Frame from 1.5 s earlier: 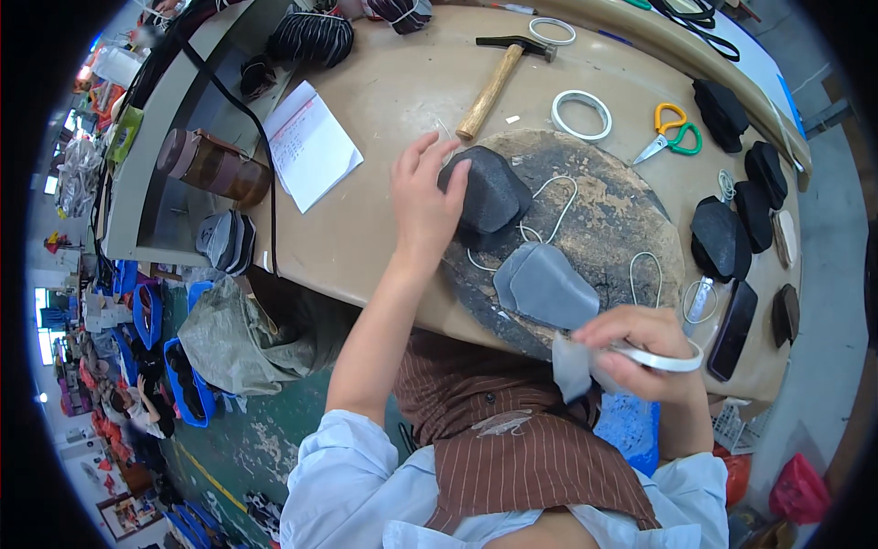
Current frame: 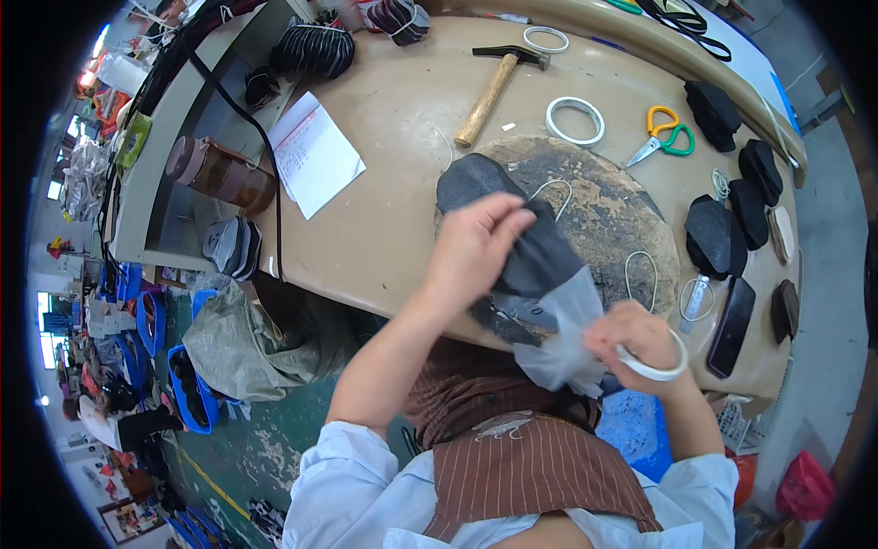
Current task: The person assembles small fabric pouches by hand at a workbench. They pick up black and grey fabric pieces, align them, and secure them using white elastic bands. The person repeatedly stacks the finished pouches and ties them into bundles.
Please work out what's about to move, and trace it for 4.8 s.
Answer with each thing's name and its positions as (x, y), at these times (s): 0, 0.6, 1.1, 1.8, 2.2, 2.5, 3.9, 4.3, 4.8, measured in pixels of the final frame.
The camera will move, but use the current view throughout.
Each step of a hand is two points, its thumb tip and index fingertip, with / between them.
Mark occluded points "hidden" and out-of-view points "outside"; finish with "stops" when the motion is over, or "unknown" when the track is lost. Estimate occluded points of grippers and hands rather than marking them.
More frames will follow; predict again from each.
white tape roll: (652, 354) (624, 291) (585, 315) (684, 377) (755, 260) (656, 161) (642, 164) stops
strip of translucent backing films: (565, 336) (569, 345) (564, 358) (588, 375) (666, 335) (645, 298) (657, 310) stops
stack of dark fabric pieces: (473, 185) (473, 185) (473, 185) (473, 185) (473, 185) (487, 199) (786, 302) (777, 292) (777, 292)
black fabric piece: (538, 251) (476, 189) (476, 189) (476, 189) hidden hidden hidden hidden hidden
black fabric piece: (521, 305) (522, 272) (532, 277) (531, 287) (476, 196) hidden hidden hidden hidden
white elastic band: (554, 198) (554, 198) (554, 198) (554, 198) (554, 198) (554, 198) (554, 198) (551, 248) hidden
white elastic band: (485, 259) (485, 259) (485, 259) (485, 259) (485, 259) (485, 259) (485, 259) (566, 287) hidden
left hand: (522, 214)/(522, 211) (551, 332)/(544, 320) (530, 310)/(518, 286) (495, 256)/(502, 259) (452, 165)/(450, 156) (470, 192)/(454, 180) (515, 290)/(525, 257) (514, 291)/(524, 269) (410, 167)/(407, 162)
right hand: (593, 349)/(598, 348) (558, 291)/(548, 265) (540, 293)/(539, 280) (627, 395)/(635, 387) (718, 248)/(704, 242) (616, 155)/(639, 180) (759, 275)/(777, 258) (564, 283)/(559, 261) (634, 262)/(640, 223)

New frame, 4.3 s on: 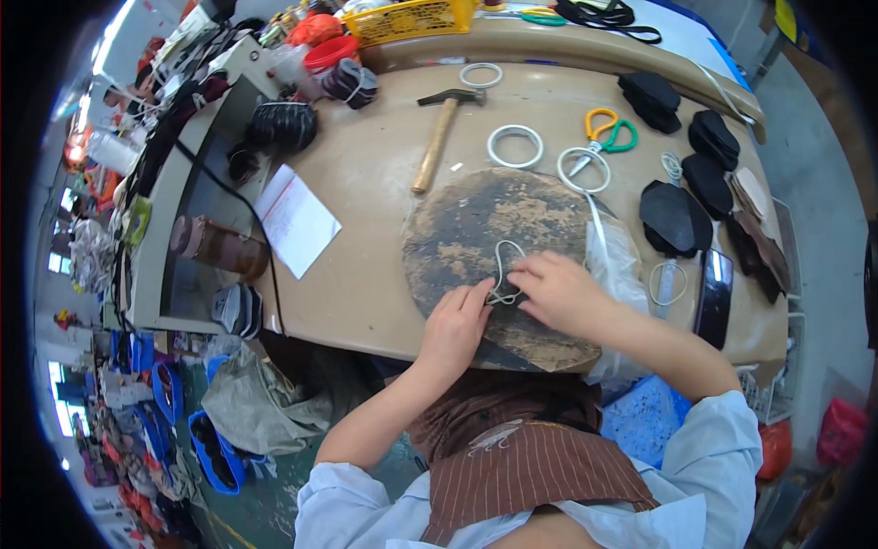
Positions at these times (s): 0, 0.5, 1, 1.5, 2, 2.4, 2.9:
white elastic band: (508, 268) hidden hidden hidden (304, 181) stops
banded bundle of maroon and grey fabric pieces: (350, 82) (350, 82) (350, 85) (361, 111) (465, 322) (463, 311) (499, 315)
left hand: (487, 313)/(491, 292) (377, 220)/(375, 216) (353, 82)/(311, 94) (336, 121)/(340, 114) (461, 357)/(426, 304) (474, 345)/(443, 295) (487, 348)/(461, 290)
right hand: (531, 297)/(521, 278) (593, 263)/(590, 226) (621, 279)/(616, 251) (620, 273)/(614, 250) (488, 349)/(488, 270) (486, 325)/(480, 274) (533, 295)/(505, 284)

